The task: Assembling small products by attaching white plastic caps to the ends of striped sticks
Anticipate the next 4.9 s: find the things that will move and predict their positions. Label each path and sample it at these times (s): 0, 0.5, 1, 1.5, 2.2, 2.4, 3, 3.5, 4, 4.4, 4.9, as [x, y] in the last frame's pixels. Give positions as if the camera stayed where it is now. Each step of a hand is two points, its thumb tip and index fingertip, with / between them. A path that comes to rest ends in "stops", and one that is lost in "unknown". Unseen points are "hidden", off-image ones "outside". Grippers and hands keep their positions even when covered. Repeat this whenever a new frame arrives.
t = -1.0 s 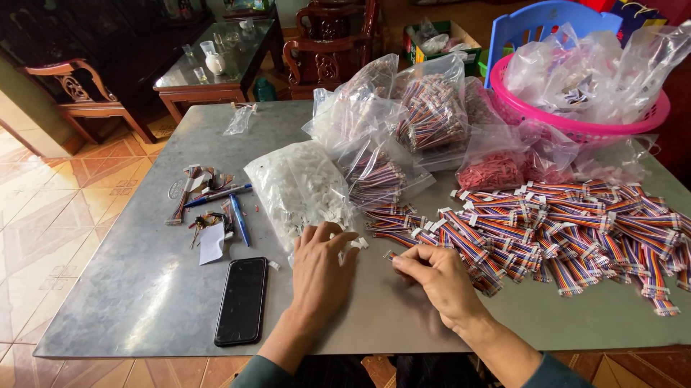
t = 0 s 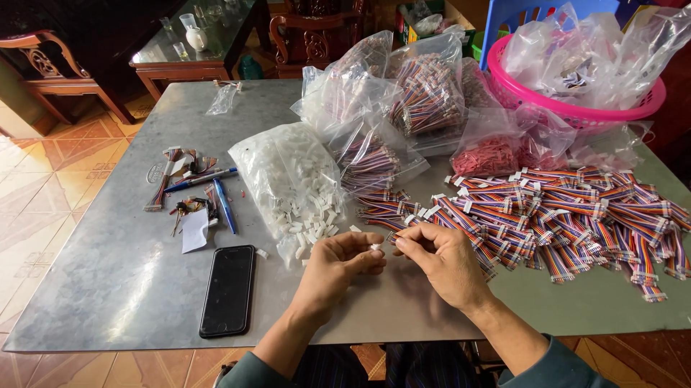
striped ribbon cable: [396, 239] [388, 247] [388, 247] [392, 251] [392, 259] [388, 257] [392, 255] [391, 256] [393, 255] [391, 250] [384, 251]
left hand: [381, 254]/[381, 242] [370, 239]/[378, 232] [374, 241]/[382, 236] [378, 246]/[384, 242] [376, 260]/[387, 249] [377, 258]/[383, 250] [379, 257]/[384, 246] [377, 258]/[382, 246] [378, 257]/[381, 244] [373, 245]/[383, 238] [376, 245]/[378, 261]
right hand: [399, 240]/[399, 253] [391, 248]/[388, 254] [389, 249]/[387, 258] [392, 251]/[396, 268] [390, 261]/[395, 273] [389, 257]/[395, 270] [389, 260]/[391, 268] [392, 256]/[390, 260] [388, 261]/[393, 267] [387, 255]/[394, 267] [384, 253]/[384, 264]

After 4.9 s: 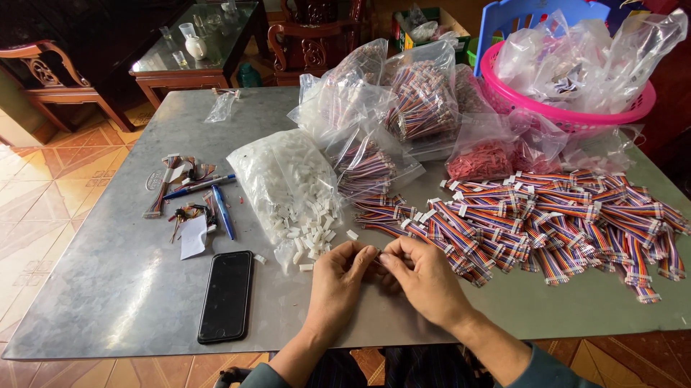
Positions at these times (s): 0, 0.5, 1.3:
striped ribbon cable: [381, 255] [378, 257] [419, 231]
left hand: [374, 249]/[376, 265] [370, 246]/[369, 263] [368, 246]/[370, 251]
right hand: [381, 257]/[382, 268] [376, 261]/[377, 273] [406, 225]/[415, 228]

